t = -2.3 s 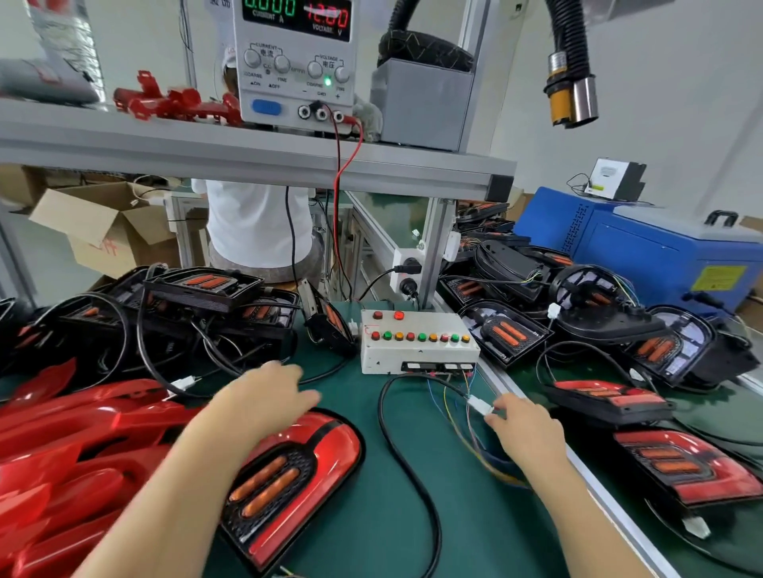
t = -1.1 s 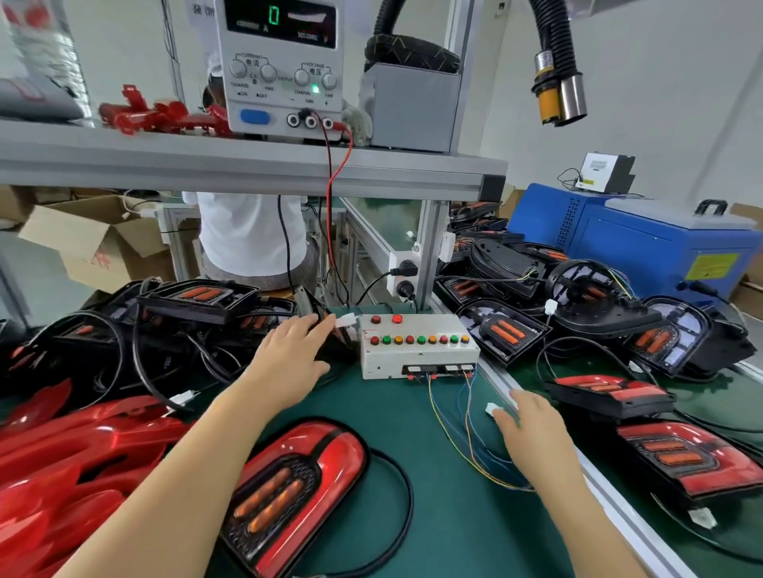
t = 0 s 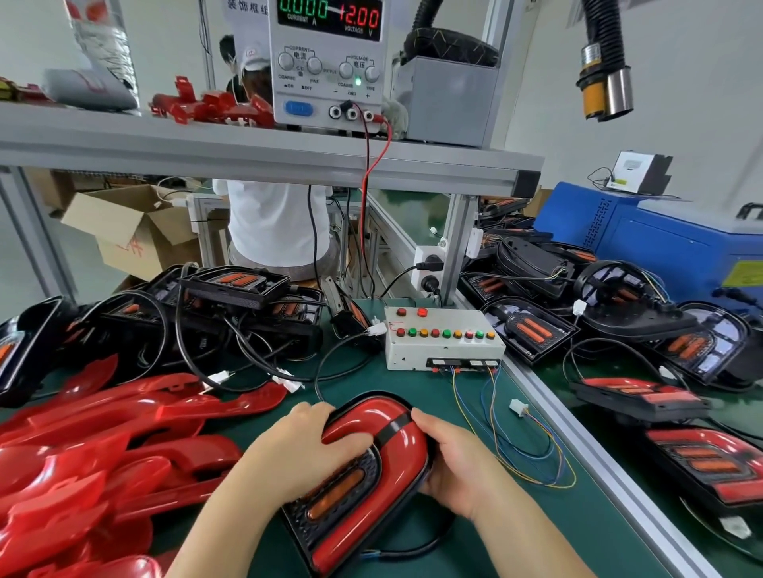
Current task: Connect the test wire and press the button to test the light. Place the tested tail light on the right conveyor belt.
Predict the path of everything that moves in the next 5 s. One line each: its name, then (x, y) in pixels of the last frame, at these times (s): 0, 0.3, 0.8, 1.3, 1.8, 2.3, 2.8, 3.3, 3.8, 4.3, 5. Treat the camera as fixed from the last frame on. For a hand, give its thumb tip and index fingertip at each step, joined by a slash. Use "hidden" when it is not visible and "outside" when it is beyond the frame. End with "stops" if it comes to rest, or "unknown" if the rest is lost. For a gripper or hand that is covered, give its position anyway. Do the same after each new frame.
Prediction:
red and black tail light with cable: (358, 477) (369, 474) (379, 486) (401, 466) (452, 477) (451, 473) (454, 482) (459, 491) (479, 499) outside hidden
left hand: (373, 428)/(346, 424) (382, 409)/(337, 423) (342, 353)/(330, 347) (348, 334)/(352, 318) (415, 433)/(408, 440) (405, 427)/(421, 444) (405, 443)/(410, 449) (392, 458)/(393, 438) unknown
right hand: (405, 414)/(384, 429) (406, 414)/(388, 426) (433, 425)/(412, 450) (450, 409)/(423, 440) (495, 398)/(465, 433) (498, 438)/(457, 456) (461, 501)/(451, 479) (467, 500)/(454, 477) (461, 500)/(447, 473) (629, 415)/(619, 374) unknown

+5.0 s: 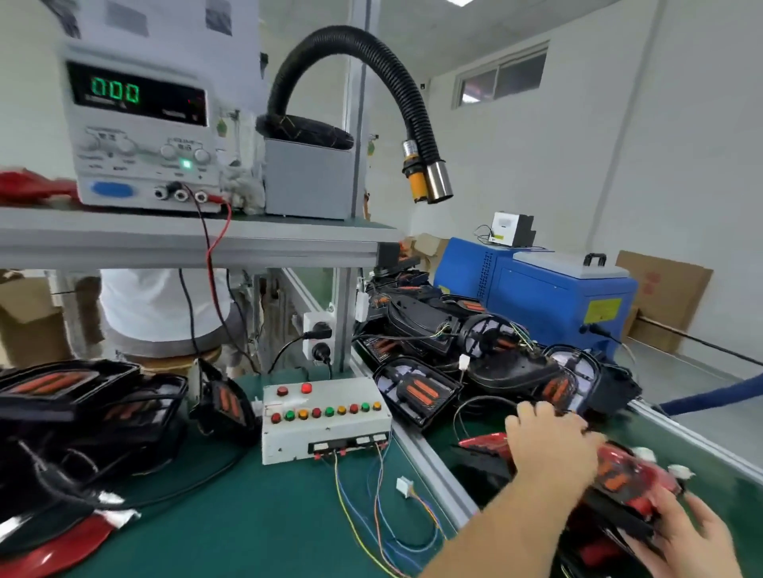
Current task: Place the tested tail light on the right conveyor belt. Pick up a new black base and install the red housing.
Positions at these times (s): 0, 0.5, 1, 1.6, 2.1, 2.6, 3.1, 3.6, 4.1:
black tail light base with orange strips and cable: (57, 391) (57, 391) (57, 391) (74, 403) (83, 396) (116, 406) (241, 482) (264, 573) outside

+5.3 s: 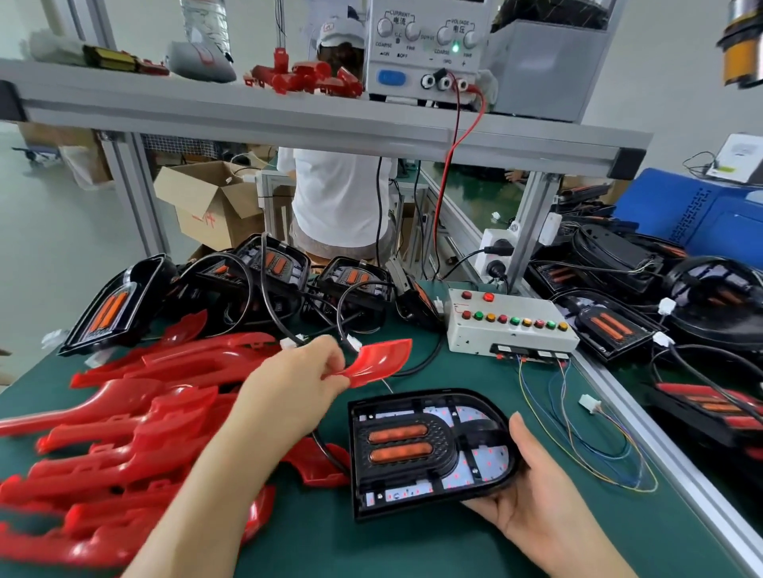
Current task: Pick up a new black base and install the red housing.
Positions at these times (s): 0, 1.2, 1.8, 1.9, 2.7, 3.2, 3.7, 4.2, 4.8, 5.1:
black tail light base with orange strips and cable: (429, 450) (424, 467) (424, 467) (423, 469) (429, 463) (432, 467) (448, 464) (458, 462) (474, 444) (473, 441)
curved red housing piece: (352, 372) (435, 395) (442, 417) (442, 417) (433, 414) (440, 417) (456, 411) (458, 410) (473, 404) (472, 404)
curved red housing piece: (304, 459) (304, 459) (304, 459) (304, 459) (304, 459) (304, 459) (304, 459) (304, 459) (304, 459) (277, 471)
left hand: (347, 373)/(346, 362) (431, 390)/(434, 375) (440, 407)/(443, 399) (441, 389)/(432, 404) (440, 370)/(415, 385) (394, 387)/(434, 349) (411, 382)/(436, 334) (419, 371)/(417, 362) (349, 389)/(334, 391) (290, 459)/(298, 425)
right hand: (505, 415)/(458, 422) (505, 413)/(458, 420) (493, 416)/(459, 423) (487, 417)/(458, 422) (491, 414)/(474, 420) (490, 407)/(466, 417) (508, 413)/(484, 406) (516, 412)/(488, 407) (532, 410)/(495, 412) (535, 428)/(511, 429)

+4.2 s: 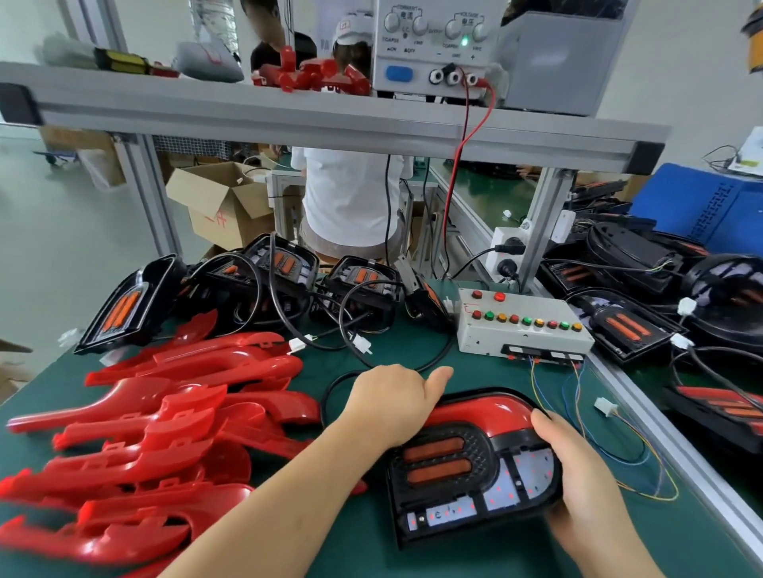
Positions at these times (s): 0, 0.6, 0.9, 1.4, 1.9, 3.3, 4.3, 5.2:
black tail light base with orange strips and cable: (467, 465) (484, 447) (483, 444) (466, 443) (443, 446) (431, 464) (447, 456) (451, 450)
curved red housing piece: (467, 412) (483, 406) (482, 406) (471, 408) (452, 407) (432, 415) (452, 410) (455, 402)
curved red housing piece: (274, 445) (274, 445) (288, 468) (294, 469) (346, 396) (487, 490) (477, 500) (475, 492)
left hand: (427, 372)/(425, 363) (356, 390)/(342, 392) (297, 459)/(306, 425) (309, 452)/(313, 423) (343, 370)/(343, 375) (472, 495)/(455, 466) (426, 476)/(390, 420) (414, 491)/(394, 416)
right hand: (527, 415)/(499, 409) (544, 413)/(506, 415) (547, 431)/(522, 433) (540, 447)/(503, 438) (525, 441)/(475, 438) (487, 463)/(467, 443) (503, 462)/(483, 437) (513, 455)/(491, 422)

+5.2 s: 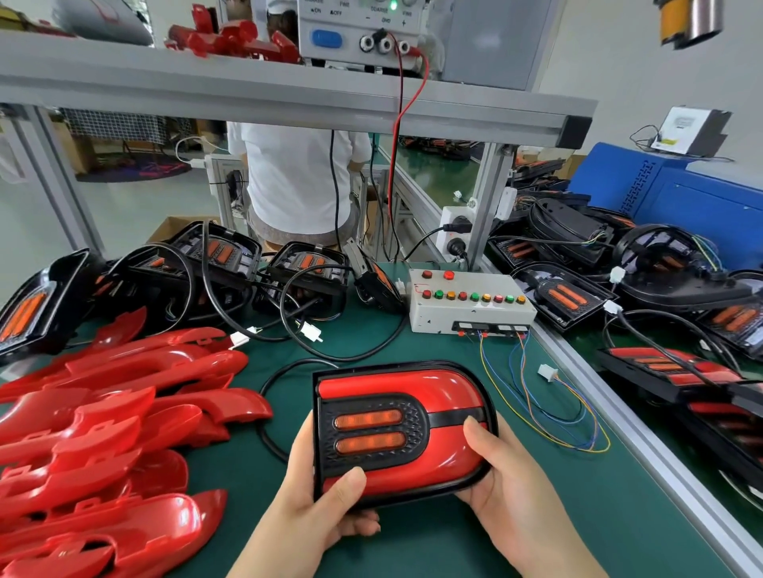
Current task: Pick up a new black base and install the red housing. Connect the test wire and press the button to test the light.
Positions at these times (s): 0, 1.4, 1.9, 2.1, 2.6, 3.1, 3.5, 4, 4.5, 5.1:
black tail light base with orange strips and cable: (399, 431) (425, 467) (421, 473) (415, 460) (408, 457) (469, 423) (464, 374) (430, 394) (436, 430) (430, 449)
curved red housing piece: (402, 384) (410, 419) (420, 401) (401, 393) (381, 407) (443, 385) (443, 342) (405, 366) (400, 409) (397, 426)
curved red housing piece: (411, 474) (463, 501) (459, 499) (460, 469) (452, 453) (510, 433) (496, 387) (466, 401) (476, 427) (469, 441)
white test connector with colored wires: (548, 373) (548, 373) (548, 373) (548, 373) (548, 373) (548, 373) (548, 373) (548, 373) (548, 373) (527, 364)
left hand: (363, 477)/(340, 404) (338, 390)/(340, 423) (395, 358)/(393, 413) (367, 360)/(376, 419) (346, 358)/(364, 420) (358, 393)/(355, 383) (415, 455)/(406, 450) (448, 510)/(451, 485) (351, 304)/(377, 312) (387, 360)/(395, 366)
right hand: (460, 429)/(439, 399) (508, 397)/(467, 394) (470, 374)/(450, 385) (511, 374)/(452, 372) (453, 417)/(438, 387) (518, 388)/(485, 391) (514, 357)/(493, 365) (475, 364)/(457, 376) (471, 385)/(448, 402) (540, 358)/(537, 361)

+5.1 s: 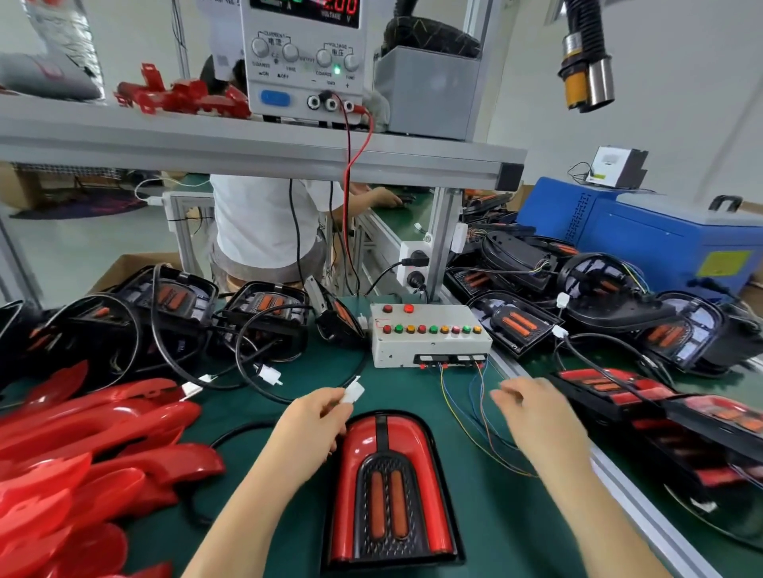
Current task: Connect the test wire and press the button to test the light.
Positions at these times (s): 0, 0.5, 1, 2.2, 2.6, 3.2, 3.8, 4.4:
black tail light base with orange strips and cable: (390, 491) (390, 491) (390, 491) (390, 491) (392, 492) (396, 501) (404, 508) (403, 506)
curved red housing piece: (349, 467) (349, 467) (349, 467) (349, 467) (350, 484) (350, 480) (354, 489) (354, 487)
curved red housing piece: (429, 477) (429, 477) (429, 477) (429, 477) (432, 481) (437, 488) (446, 496) (445, 494)
white test connector with colored wires: (479, 396) (456, 390) (439, 402) (438, 411) (438, 420) stops
left hand: (347, 401)/(354, 407) (395, 383)/(396, 386) (412, 407)/(428, 391) (382, 401)/(358, 413) (363, 429)/(330, 480) (351, 446)/(338, 471) (345, 453)/(346, 484) (341, 455)/(345, 486)
right hand: (495, 388)/(493, 390) (465, 397)/(460, 394) (453, 406)/(454, 400) (448, 405)/(440, 398) (441, 370)/(451, 397) (421, 343)/(387, 316) (418, 344)/(384, 318) (445, 344)/(410, 317)

